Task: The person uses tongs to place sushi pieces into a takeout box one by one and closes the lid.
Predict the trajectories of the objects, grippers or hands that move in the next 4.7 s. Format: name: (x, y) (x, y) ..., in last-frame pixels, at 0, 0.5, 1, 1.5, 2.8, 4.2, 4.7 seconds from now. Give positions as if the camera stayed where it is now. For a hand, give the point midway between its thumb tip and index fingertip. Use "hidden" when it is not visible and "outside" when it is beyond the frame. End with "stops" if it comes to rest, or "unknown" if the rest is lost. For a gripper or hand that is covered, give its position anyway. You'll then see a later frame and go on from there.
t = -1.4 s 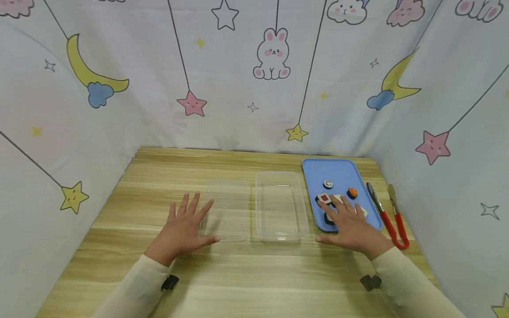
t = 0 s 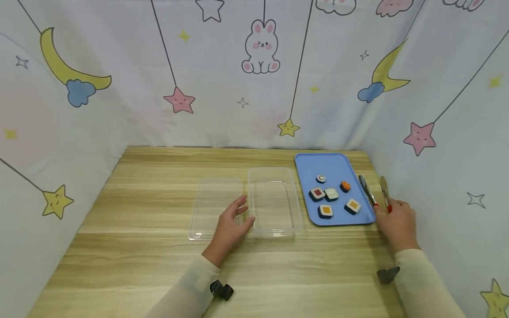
red-handled metal tongs: (381, 206) (381, 206) (381, 204) (377, 198) (369, 204) (353, 188) (325, 183)
orange-topped round sushi: (345, 186) (345, 186) (345, 186) (345, 186) (346, 186) (324, 171) (294, 168)
right hand: (375, 202) (376, 210) (378, 207) (375, 202) (368, 211) (350, 194) (325, 189)

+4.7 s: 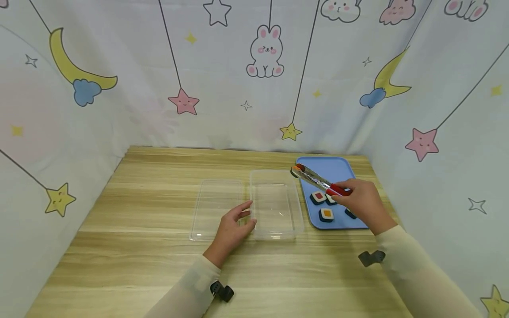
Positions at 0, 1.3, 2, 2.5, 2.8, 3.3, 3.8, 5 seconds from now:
red-handled metal tongs: (328, 186) (288, 195) (288, 195) (300, 186) (316, 180) (344, 184) (351, 196) (349, 196)
orange-topped round sushi: (296, 170) (259, 190) (261, 193) stops
right hand: (326, 192) (286, 198) (287, 199) (299, 189) (314, 183) (342, 188) (347, 200) (346, 199)

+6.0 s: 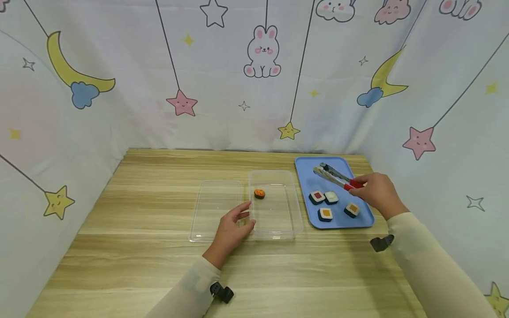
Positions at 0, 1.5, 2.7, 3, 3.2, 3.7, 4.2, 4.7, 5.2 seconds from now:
red-handled metal tongs: (347, 184) (294, 197) (288, 204) (288, 205) (288, 205) (294, 200) (319, 184) (347, 190) (361, 205)
small round white sushi: (322, 168) (263, 188) (258, 203) stops
right hand: (344, 187) (294, 200) (287, 206) (288, 207) (288, 207) (294, 203) (317, 188) (344, 194) (358, 208)

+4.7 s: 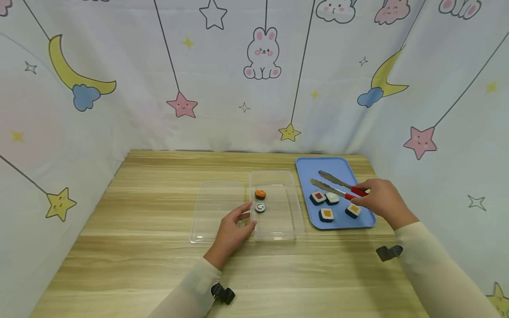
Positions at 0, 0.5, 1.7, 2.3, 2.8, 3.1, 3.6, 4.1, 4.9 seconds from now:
red-handled metal tongs: (348, 191) (363, 205) (363, 209) (363, 209) (363, 206) (362, 202) (356, 197) (341, 193) (318, 193)
square sushi with pale center: (332, 198) (332, 198) (333, 196) (333, 196) (332, 191) (331, 188) (325, 183) (308, 180) (285, 185)
right hand: (346, 195) (359, 209) (359, 213) (360, 212) (360, 208) (359, 205) (354, 201) (339, 196) (316, 197)

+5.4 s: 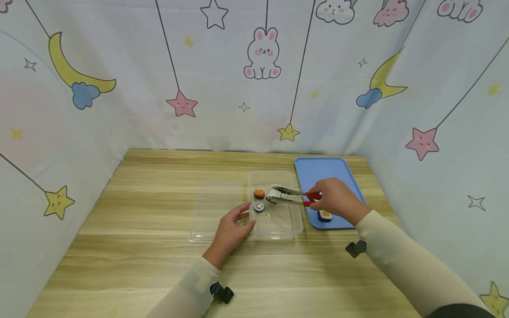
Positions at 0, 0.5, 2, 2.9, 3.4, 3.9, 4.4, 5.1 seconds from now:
red-handled metal tongs: (305, 199) (299, 200) (350, 207) (349, 210) (348, 209) (348, 206) (346, 201) (336, 194)
square sushi with red center: (316, 198) (316, 198) (316, 198) (316, 197) (316, 195) (316, 191) (313, 184) (302, 179)
right hand: (304, 202) (298, 202) (347, 208) (346, 213) (346, 210) (345, 208) (343, 202) (335, 196)

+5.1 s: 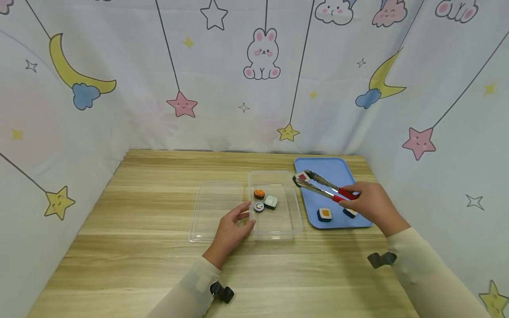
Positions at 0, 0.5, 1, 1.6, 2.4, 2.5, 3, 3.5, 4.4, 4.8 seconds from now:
red-handled metal tongs: (336, 193) (320, 196) (302, 210) (296, 216) (327, 197) (336, 197) (374, 215) (381, 226) stops
square sushi with red center: (301, 179) (284, 184) (266, 206) (263, 221) stops
right hand: (334, 196) (319, 199) (302, 212) (296, 218) (326, 201) (334, 200) (370, 219) (379, 230) stops

